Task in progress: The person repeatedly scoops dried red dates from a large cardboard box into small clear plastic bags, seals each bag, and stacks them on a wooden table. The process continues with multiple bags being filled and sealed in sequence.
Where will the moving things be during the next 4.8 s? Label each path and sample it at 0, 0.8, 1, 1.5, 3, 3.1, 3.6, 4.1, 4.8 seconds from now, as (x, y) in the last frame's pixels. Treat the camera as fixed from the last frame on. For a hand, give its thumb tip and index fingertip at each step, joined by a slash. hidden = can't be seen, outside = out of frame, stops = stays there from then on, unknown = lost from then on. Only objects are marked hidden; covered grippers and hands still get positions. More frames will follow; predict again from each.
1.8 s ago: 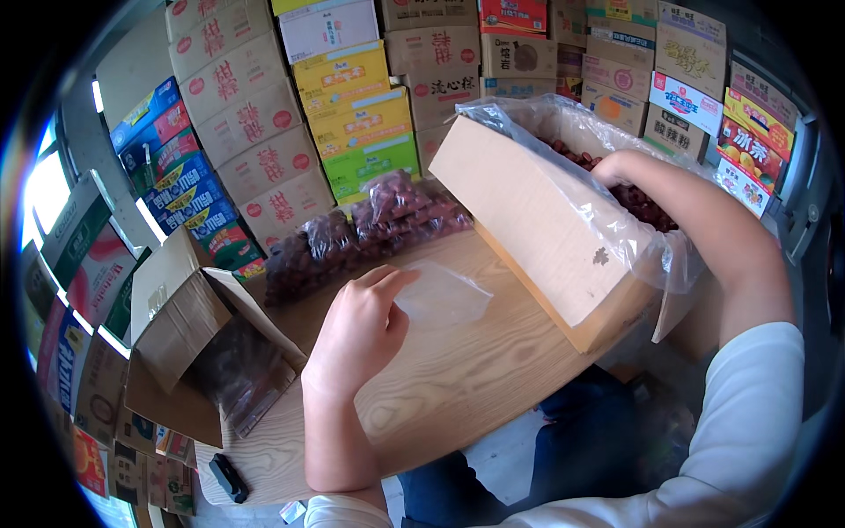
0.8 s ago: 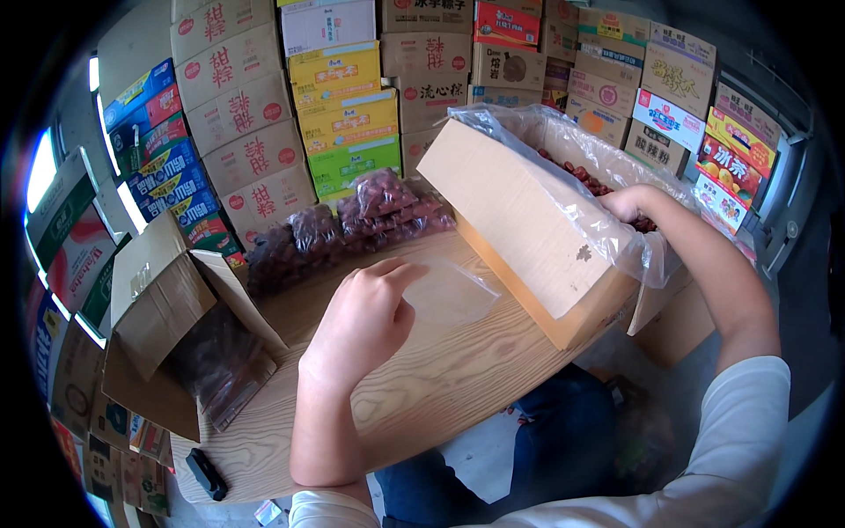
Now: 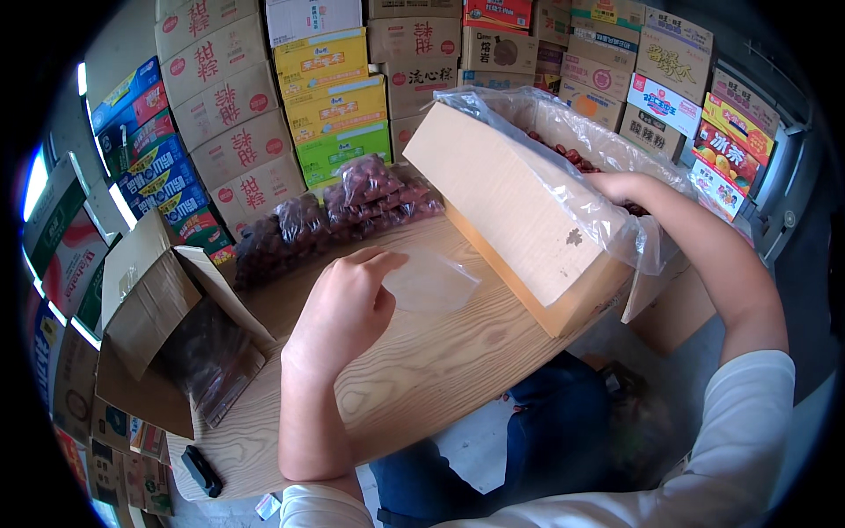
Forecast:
clear plastic zip bag: (432, 281) (429, 290) (431, 291) (424, 286) (360, 280) (359, 284) (364, 285) (370, 284) (382, 281)
handful of dried red dates: hidden hidden hidden (592, 164) (347, 239) (348, 243) (351, 245) (366, 301) (396, 306)
left hand: (374, 288)/(400, 261) (371, 292)/(400, 267) (372, 291)/(397, 271) (370, 283)/(395, 257) (363, 258)/(353, 240) (362, 258)/(352, 240) (362, 257)/(358, 243) (362, 258)/(356, 233) (351, 295)/(361, 240)
right hand: (563, 196)/(556, 190) (569, 185)/(563, 184) (564, 183)/(559, 184) (579, 186)/(575, 171) (329, 223)/(349, 211) (328, 220)/(345, 212) (338, 217)/(339, 224) (326, 214)/(330, 218) (551, 127)/(549, 120)

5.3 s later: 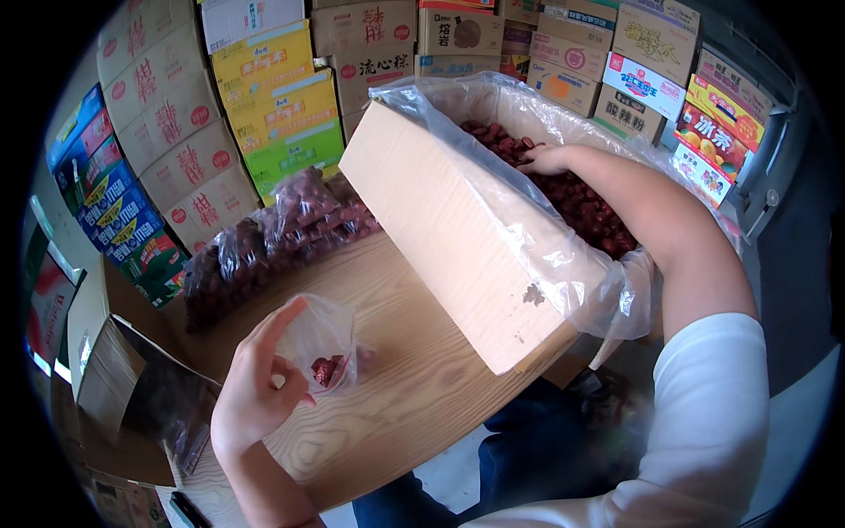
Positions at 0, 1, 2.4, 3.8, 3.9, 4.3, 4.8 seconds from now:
clear plastic zip bag: (325, 346) (311, 350) (318, 368) (330, 370) (329, 370) (336, 374) (346, 377)
handful of dried red dates: (331, 370) (320, 374) (321, 401) (327, 404) (326, 405) (331, 407) (335, 412)
left hand: (295, 377)/(301, 306) (276, 387)/(289, 311) (291, 391)/(296, 319) (293, 394)/(311, 322) (293, 394)/(311, 324) (298, 394)/(320, 330) (318, 385)/(330, 327)

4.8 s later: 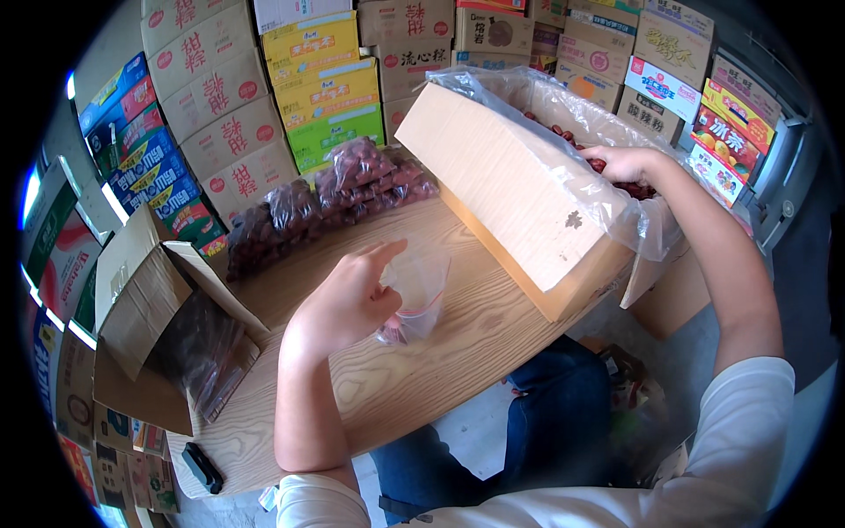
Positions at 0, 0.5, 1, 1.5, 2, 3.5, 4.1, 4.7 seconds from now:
clear plastic zip bag: (413, 293) (409, 293) (401, 293) (370, 280) (363, 287) (387, 277) stops
handful of dried red dates: (399, 327) (401, 325) (394, 328) (365, 305) (362, 302) hidden hidden hidden
handful of dried red dates: (597, 165) (614, 161) (582, 90) (363, 192) (348, 217) hidden hidden hidden
left hand: (389, 297)/(402, 249) (386, 280)/(396, 242) (374, 278)/(383, 237) (363, 238)/(361, 222) (352, 234)/(351, 219) (368, 258)/(372, 222) stops
right hand: (594, 191)/(568, 160) (593, 153)/(582, 145) (558, 62)/(556, 80) (342, 160)/(345, 168) (330, 188)/(348, 178) (532, 72)/(529, 72) (601, 195)/(614, 207) (597, 195)/(603, 202)

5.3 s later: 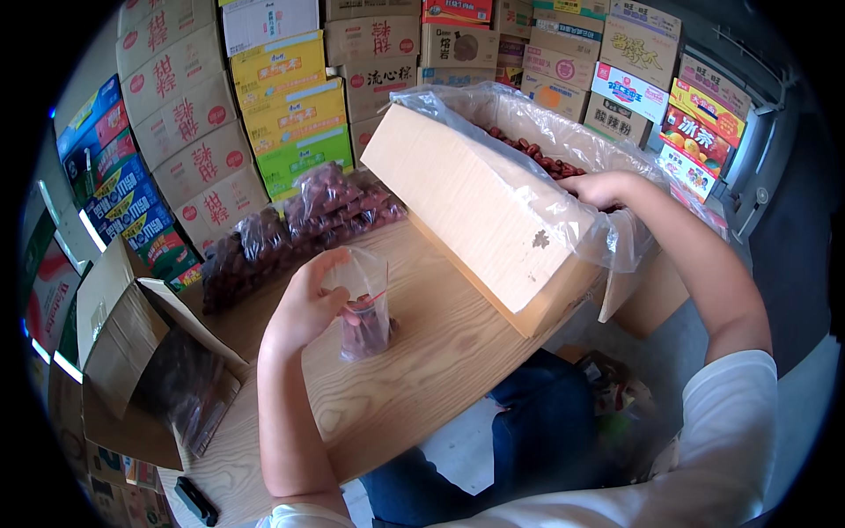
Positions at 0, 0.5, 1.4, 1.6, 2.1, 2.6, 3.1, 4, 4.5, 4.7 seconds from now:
handful of dried red dates: hidden hidden hidden hidden (567, 179) (575, 131) (348, 231) (343, 266) hidden hidden
left hand: (336, 297)/(348, 255) (336, 298)/(348, 256) (340, 297)/(353, 256) (343, 294)/(350, 256) (341, 297)/(354, 257) (341, 301)/(351, 261) (348, 283)/(350, 251) (336, 275)/(335, 247) (335, 277)/(328, 249) (334, 281)/(338, 254)

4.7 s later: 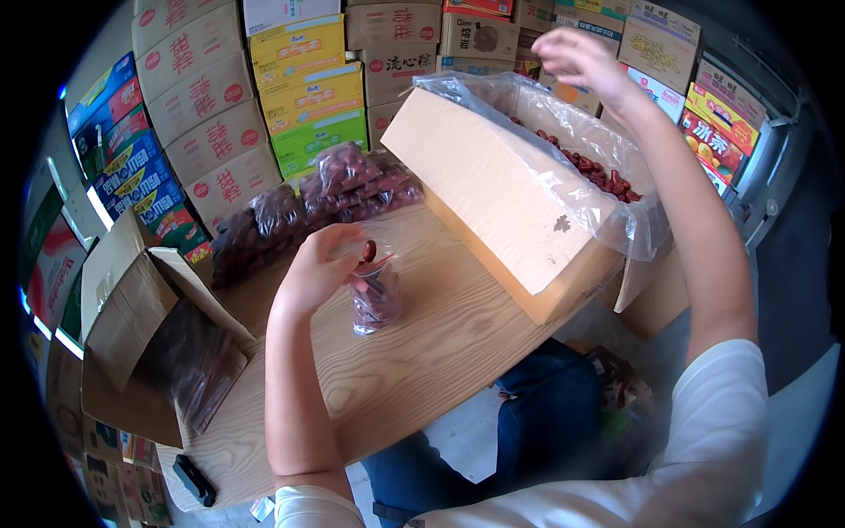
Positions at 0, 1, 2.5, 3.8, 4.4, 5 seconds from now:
handful of dried red dates: hidden hidden hidden hidden (477, 88) (350, 222)
right hand: (545, 55)/(534, 57) (526, 183)/(523, 177) (536, 171)/(536, 173) (530, 155)/(521, 149) (451, 57)/(449, 80) (344, 197)/(344, 192)

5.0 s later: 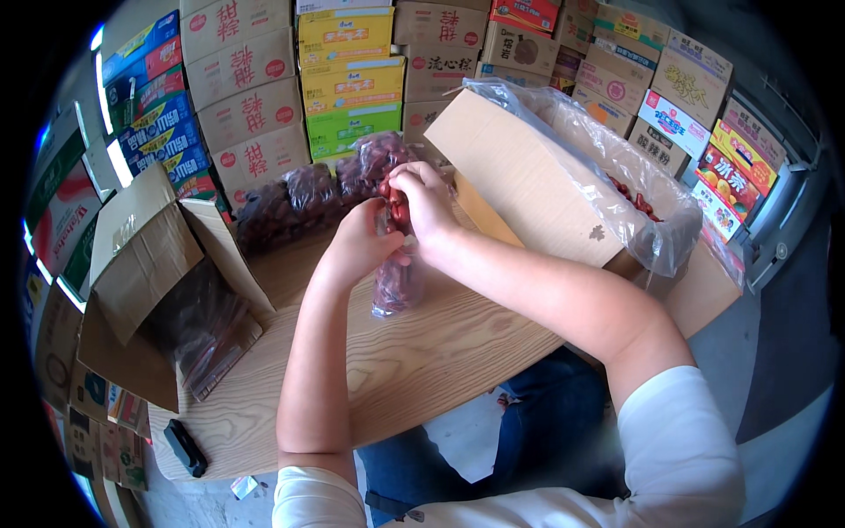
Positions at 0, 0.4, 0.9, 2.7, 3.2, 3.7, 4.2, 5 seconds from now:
clear plastic zip bag: (397, 273) (397, 273) (398, 271) (384, 254) (391, 245) (400, 232) (389, 234) (376, 228)
left hand: (397, 236)/(398, 209) (394, 236)/(393, 204) (392, 237)/(394, 204) (346, 227)/(345, 201) (355, 222)/(354, 201) (380, 212)/(341, 184) (409, 298)/(380, 254) (390, 292)/(369, 262)
right hand: (393, 179)/(393, 175) (403, 177)/(399, 183) (405, 176)/(409, 187) (413, 204)/(421, 214) (402, 231)/(409, 206) (390, 263)/(399, 223) (392, 271)/(391, 223) (391, 287)/(386, 230)

